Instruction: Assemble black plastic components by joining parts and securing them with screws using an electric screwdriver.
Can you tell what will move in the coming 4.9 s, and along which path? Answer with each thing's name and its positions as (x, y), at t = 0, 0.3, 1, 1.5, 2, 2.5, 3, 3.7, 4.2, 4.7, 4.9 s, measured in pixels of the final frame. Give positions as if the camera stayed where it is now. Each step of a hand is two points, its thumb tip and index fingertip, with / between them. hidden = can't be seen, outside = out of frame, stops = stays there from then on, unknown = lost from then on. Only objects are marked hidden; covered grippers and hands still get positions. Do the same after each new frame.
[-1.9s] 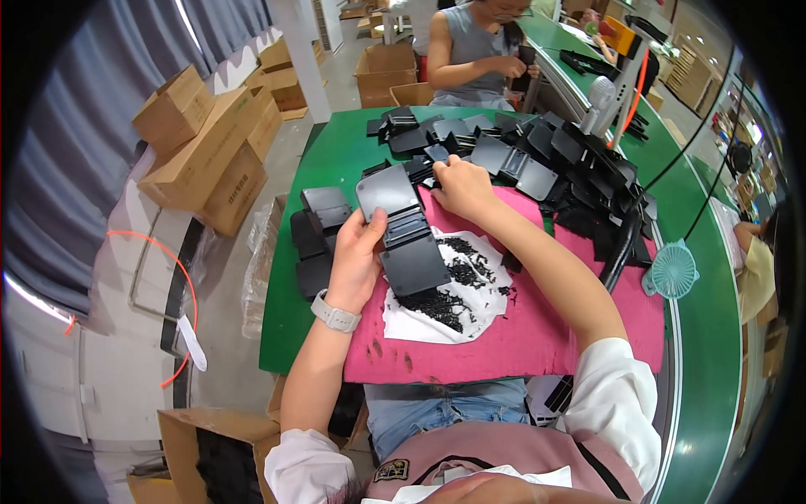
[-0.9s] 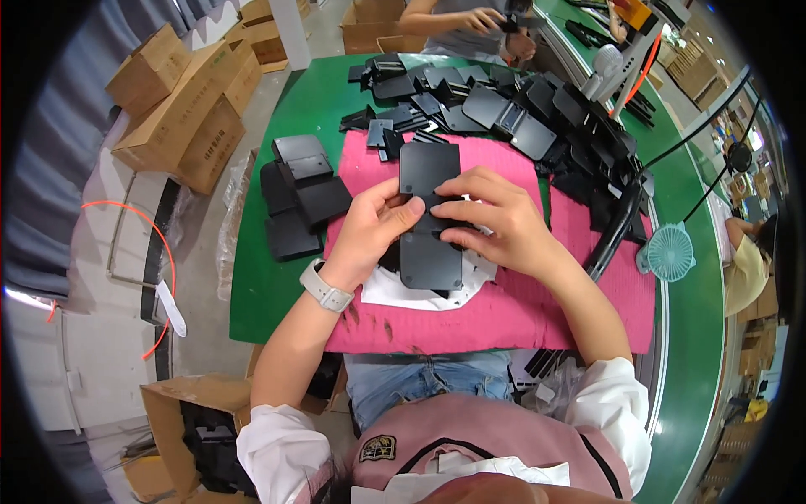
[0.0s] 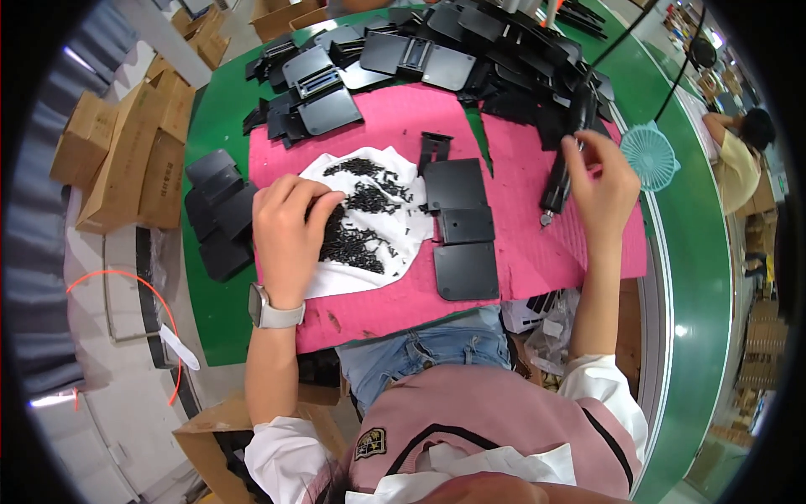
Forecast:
black plastic base plate: (462, 228) (462, 228) (462, 228) (462, 228) (458, 230) (456, 268) (465, 268) (475, 214) stops
black electric screwdriver: (568, 154) (568, 149) (653, 140) (606, 134) (620, 136) (504, 137) (513, 139) (647, 77) (692, 74) (684, 89) (680, 94)
left hand: (336, 195)/(324, 197) (333, 193)/(329, 188) (443, 215)/(454, 204) (440, 225)/(437, 199) (444, 224)/(430, 206) (427, 232)/(422, 234) (432, 225)/(425, 229) (344, 197)/(331, 196) (390, 226)/(379, 228) (410, 238)/(408, 229) (413, 240)/(409, 228)
right hand: (561, 149)/(577, 143) (553, 134)/(589, 117) (701, 156)/(621, 59) (672, 159)/(600, 89) (568, 174)/(525, 119) (441, 217)/(434, 147) (450, 223)/(447, 143) (595, 149)/(532, 124) (635, 155)/(575, 123) (645, 183)/(585, 136) (641, 187)/(579, 136)

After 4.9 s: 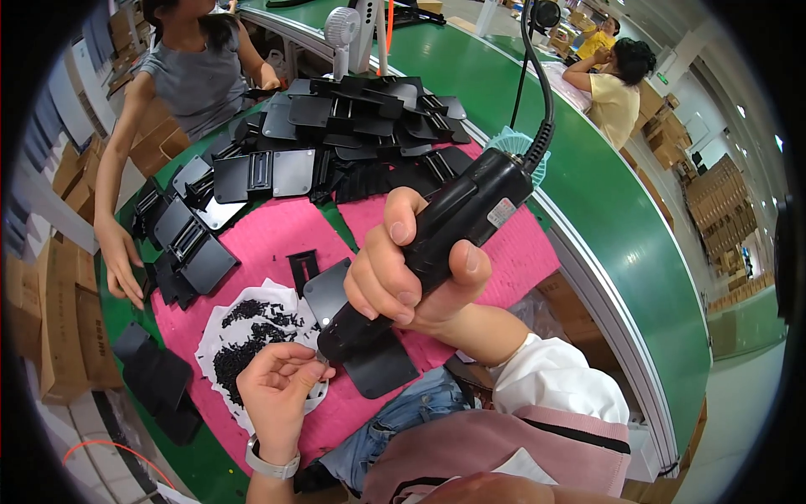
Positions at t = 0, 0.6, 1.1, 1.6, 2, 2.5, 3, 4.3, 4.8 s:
black plastic base plate: (363, 343) (362, 328) (362, 330) (362, 329) (362, 329) (363, 328) (370, 343) outside hidden
black electric screwdriver: (428, 249) (484, 229) (466, 223) (456, 229) (455, 231) (426, 194) (380, 196) (427, 187) (427, 187)
left hand: (318, 363)/(310, 354) (361, 372)/(323, 325) (363, 370)/(347, 329) (360, 367)/(348, 329) (363, 365)/(349, 331) (341, 360)/(347, 331) (356, 338)/(385, 312) unknown
right hand: (488, 251)/(405, 233) (549, 217)/(461, 191) (481, 258)/(412, 212) (418, 306)/(377, 238) (413, 331)/(368, 271) (395, 234)/(355, 207) (354, 201)/(373, 150) (332, 254)/(319, 250) (384, 104)/(373, 87)

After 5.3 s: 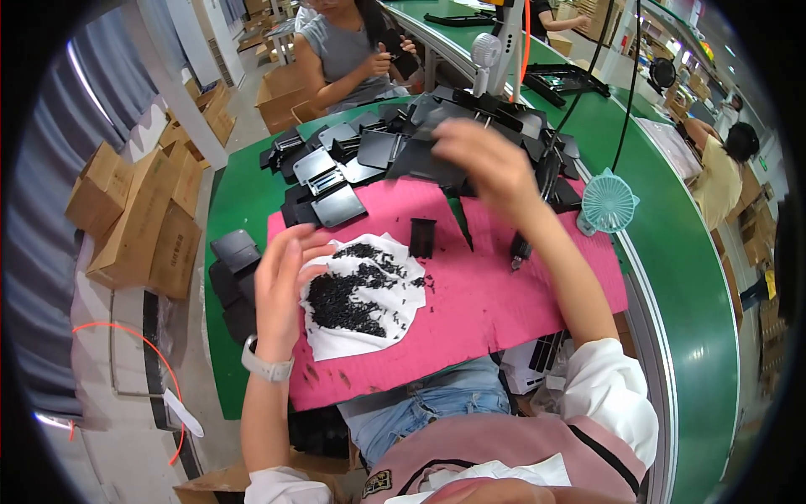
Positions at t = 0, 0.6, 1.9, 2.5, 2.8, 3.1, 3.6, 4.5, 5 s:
black plastic base plate: (441, 157) (306, 243) (314, 262) (320, 270) (355, 261) (357, 261) (383, 290) (379, 274) (427, 280)
small black plastic cover: hidden hidden hidden hidden hidden (464, 175) (417, 268) (383, 274) (436, 271)
left hand: (289, 242)/(310, 234) (267, 231)/(285, 217) (287, 244)/(300, 236) (293, 258)/(305, 248) (323, 255)/(325, 235) (323, 247)/(337, 229) (361, 254)/(379, 256) (350, 253)/(367, 244) (363, 274)/(357, 260)
right hand: (470, 164)/(448, 148) (435, 174)/(420, 156) (465, 176)/(446, 164) (439, 181)/(440, 179) (473, 177)/(460, 162) (468, 169)/(463, 157) (422, 249)/(398, 249) (397, 292)/(386, 267) (447, 283)/(441, 255)

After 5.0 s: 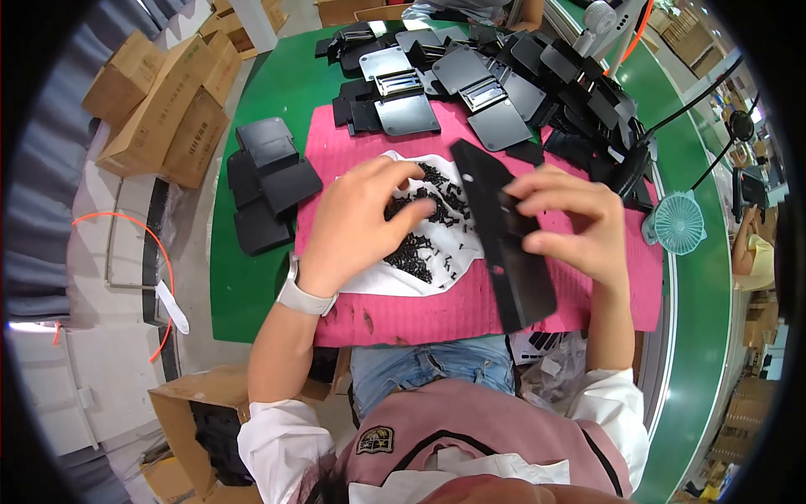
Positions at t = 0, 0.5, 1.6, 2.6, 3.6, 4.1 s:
black electric screwdriver: (627, 174) (627, 174) (684, 194) (676, 248) (662, 242) (661, 219)
black plastic base plate: (506, 237) (520, 270) (523, 269) (523, 269) (508, 264) (514, 262)
small black plastic cover: (516, 229) (522, 270) (526, 268) (526, 268) (506, 265) (512, 260)
left hand: (427, 205)/(421, 185) (416, 202)/(411, 197) (507, 192)/(512, 210) (530, 323)/(518, 257) (515, 327)/(512, 284) (521, 322)/(507, 276)
right hand: (528, 249)/(532, 215) (528, 293)/(535, 275) (710, 221)/(664, 100) (726, 287)/(692, 200) (627, 294)/(599, 225) (692, 246)/(641, 189)

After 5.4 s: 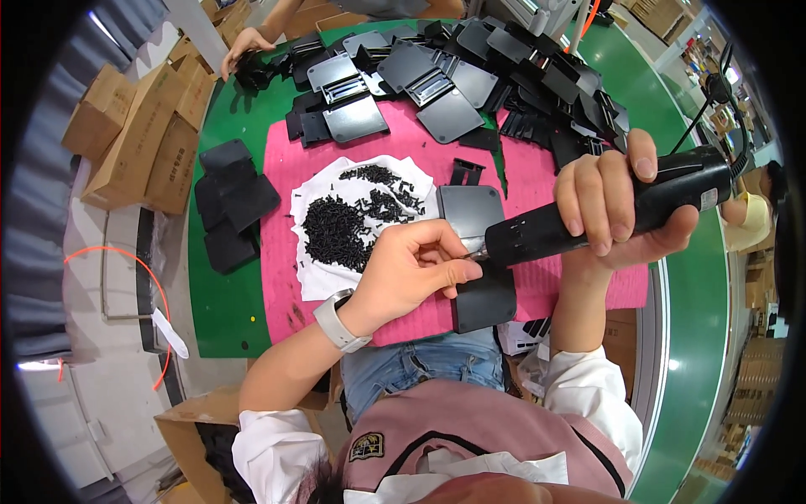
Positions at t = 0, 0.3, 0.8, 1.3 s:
black electric screwdriver: (604, 208) (597, 208) (590, 199) (566, 196)
left hand: (472, 266)/(461, 264) (471, 277)/(451, 270) (466, 278)/(459, 230) (473, 274)/(458, 239)
right hand: (704, 229)/(655, 165) (691, 226)/(619, 166) (653, 216)/(569, 145) (509, 256)/(485, 182)

